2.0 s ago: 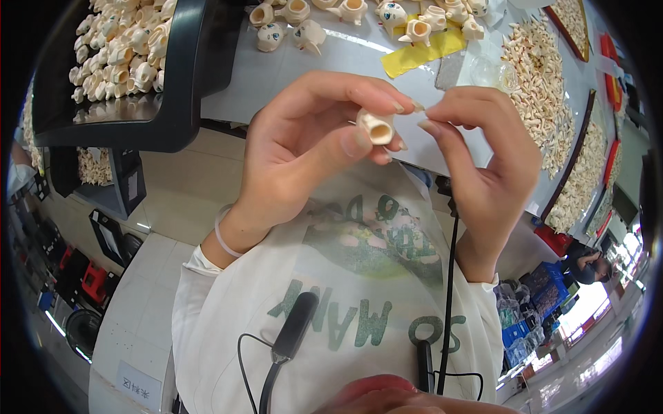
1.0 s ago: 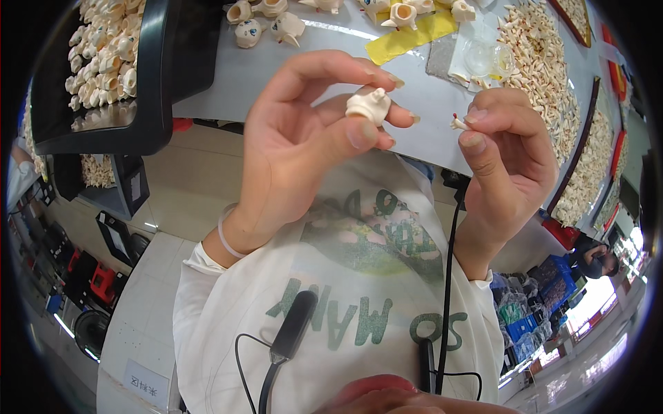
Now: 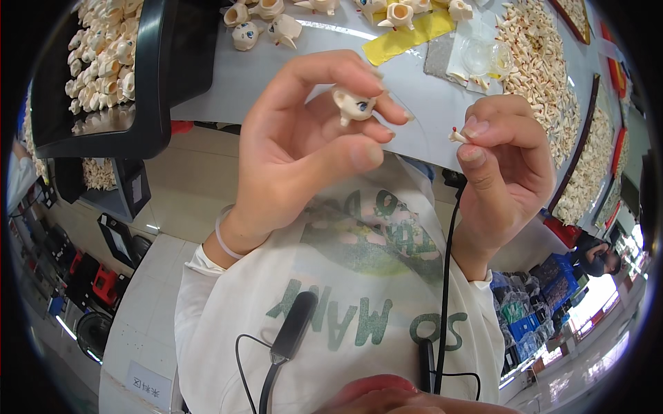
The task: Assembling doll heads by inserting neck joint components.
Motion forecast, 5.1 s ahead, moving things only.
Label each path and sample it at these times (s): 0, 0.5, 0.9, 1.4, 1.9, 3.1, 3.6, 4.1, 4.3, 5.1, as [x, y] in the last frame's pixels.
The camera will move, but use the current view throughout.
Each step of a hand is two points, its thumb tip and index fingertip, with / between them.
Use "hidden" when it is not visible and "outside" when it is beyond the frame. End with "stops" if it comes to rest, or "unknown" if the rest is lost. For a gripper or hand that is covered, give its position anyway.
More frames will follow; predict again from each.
cream doll head with blue eyes: [354, 105] [353, 115] [373, 116] [390, 124] [389, 139] [409, 125] [342, 45] [327, 27] stops
small cream insert with red mark: [462, 135] [456, 136] [451, 137] [419, 131] [420, 136] [424, 124] hidden hidden hidden hidden
left hand: [370, 139]/[372, 84] [364, 151]/[353, 84] [373, 147]/[366, 76] [393, 172]/[389, 84] [392, 176]/[382, 102] [408, 137]/[416, 103] [331, 57]/[351, 22] unknown

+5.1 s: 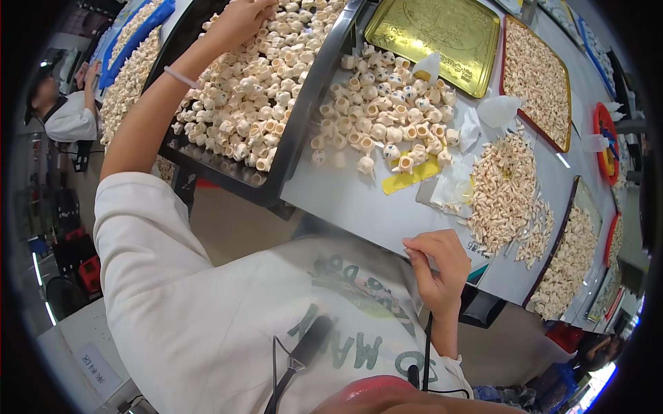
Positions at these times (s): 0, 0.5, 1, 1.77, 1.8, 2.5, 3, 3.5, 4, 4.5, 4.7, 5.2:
cream doll head with blue eyes: hidden hidden hidden hidden hidden hidden [368, 281] [433, 241] [430, 215] [429, 218] [429, 217] [429, 227]
small cream insert with red mark: hidden hidden hidden hidden hidden hidden [520, 225] [496, 202] [467, 198] [467, 198] [463, 193] [458, 236]
left hand: [271, 14]/outside [257, 64]/[262, 51] [244, 90]/[268, 75] [235, 84]/[250, 71] [237, 83]/[250, 70] [224, 83]/[227, 76] [357, 288]/[362, 285] [437, 254]/[435, 238] [433, 225]/[432, 205] [427, 218]/[432, 206] [423, 206]/[432, 207] [428, 235]/[438, 208]
right hand: [412, 248]/[413, 243] [422, 261]/[425, 254] [487, 255]/[493, 249] [526, 213]/[530, 211] [527, 214]/[531, 212] [530, 222]/[536, 214] [518, 227]/[526, 222] [498, 207]/[505, 202] [481, 205]/[480, 196] [482, 205]/[481, 197] [478, 203]/[477, 194] [454, 239]/[467, 234]

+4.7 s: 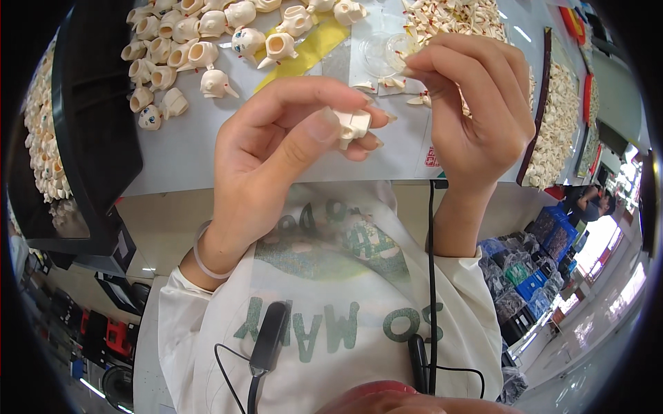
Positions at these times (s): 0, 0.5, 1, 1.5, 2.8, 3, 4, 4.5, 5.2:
cream doll head with blue eyes: [351, 126] [359, 139] [358, 145] [360, 153] [239, 141] [249, 146] [315, 173] [328, 168] [335, 173]
small cream insert with red mark: [402, 59] [419, 140] [397, 153] [377, 157] hidden hidden [340, 171] [349, 169] [359, 173]
left hand: [328, 113]/[351, 104] [364, 154]/[364, 101] [366, 175]/[352, 113] [371, 183]/[348, 129] [235, 158]/[222, 122] [239, 166]/[228, 124] [315, 219]/[313, 141] [328, 194]/[320, 144] [343, 221]/[323, 150]
right hand: [432, 70]/[429, 56] [415, 148]/[436, 132] [395, 160]/[415, 147] [377, 157]/[401, 153] [315, 132]/[299, 111] [307, 129]/[300, 111] [331, 179]/[344, 165] [335, 180]/[354, 160] [358, 177]/[379, 163]

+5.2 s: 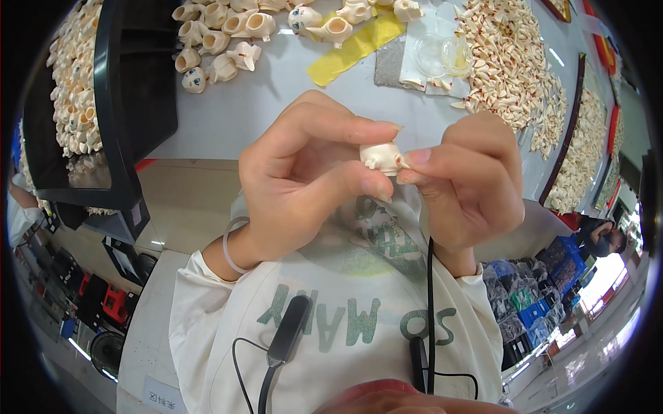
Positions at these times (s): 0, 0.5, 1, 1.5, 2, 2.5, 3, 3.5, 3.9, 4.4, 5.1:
cream doll head with blue eyes: [381, 158] [377, 161] [343, 119] [307, 57] [299, 45] stops
small cream insert with red mark: [403, 162] [390, 166] [363, 133] [337, 88] [315, 53] stops
small cream insert with red mark: hidden hidden hidden hidden hidden hidden hidden hidden hidden [562, 147] [549, 178]
left hand: [387, 205]/[371, 135] [376, 183]/[371, 139] [348, 138]/[337, 91] [303, 76]/[315, 43] unknown
right hand: [401, 166]/[426, 154] [407, 176]/[404, 166] [529, 85]/[529, 65] [535, 74]/[534, 68] [591, 125]/[585, 109] [579, 131]/[577, 123] [553, 111]/[552, 105] [557, 124]/[555, 117] [565, 137]/[567, 132] [564, 148]/[569, 144] [546, 179]/[554, 173]

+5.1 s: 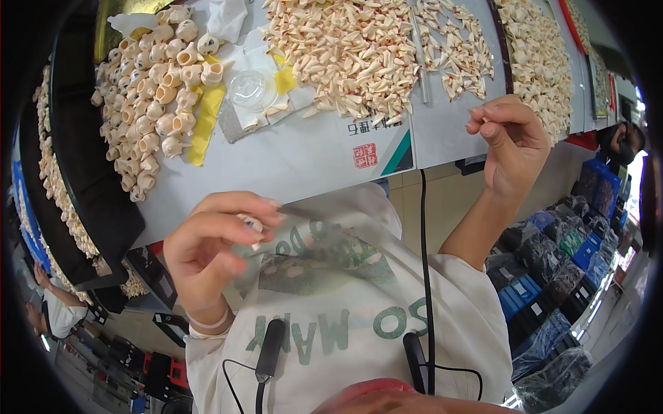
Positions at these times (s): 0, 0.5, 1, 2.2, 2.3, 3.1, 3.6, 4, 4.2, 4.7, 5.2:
cream doll head with blue eyes: [252, 227] [264, 215] [269, 211] [281, 193] [280, 193] [277, 196] [234, 190] [219, 179] [212, 184] [209, 183] [222, 183]
small cream insert with red mark: [485, 120] [474, 108] [483, 104] hidden hidden hidden hidden hidden hidden hidden hidden
small cream insert with red mark: hidden hidden hidden hidden hidden [467, 81] [438, 99] [279, 89] [274, 83] [265, 88] [279, 106]
left hand: [265, 276]/[250, 239] [273, 233]/[258, 209] [289, 235]/[265, 202] [305, 206]/[290, 185] unknown
right hand: [480, 123]/[489, 111] [475, 108]/[478, 97] [482, 105]/[493, 100] [448, 71]/[454, 71] [440, 67]/[446, 69] [467, 82]/[476, 78] [444, 102]/[446, 85] [298, 93]/[290, 79] [298, 79]/[272, 76] [298, 81]/[268, 83] [280, 112]/[279, 96]

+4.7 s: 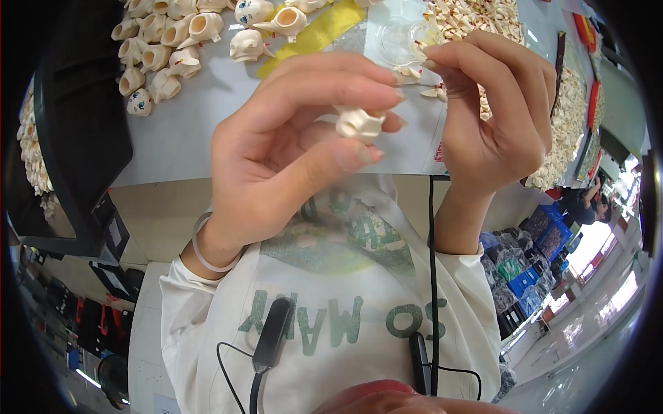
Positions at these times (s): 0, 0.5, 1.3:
cream doll head with blue eyes: [359, 125] [373, 133] [377, 140]
small cream insert with red mark: [420, 48] [471, 89] [468, 143]
left hand: [368, 149]/[370, 82] [390, 178]/[376, 95] [381, 179]/[373, 100]
right hand: [450, 64]/[446, 51] [461, 92]/[483, 83] [464, 149]/[480, 137]

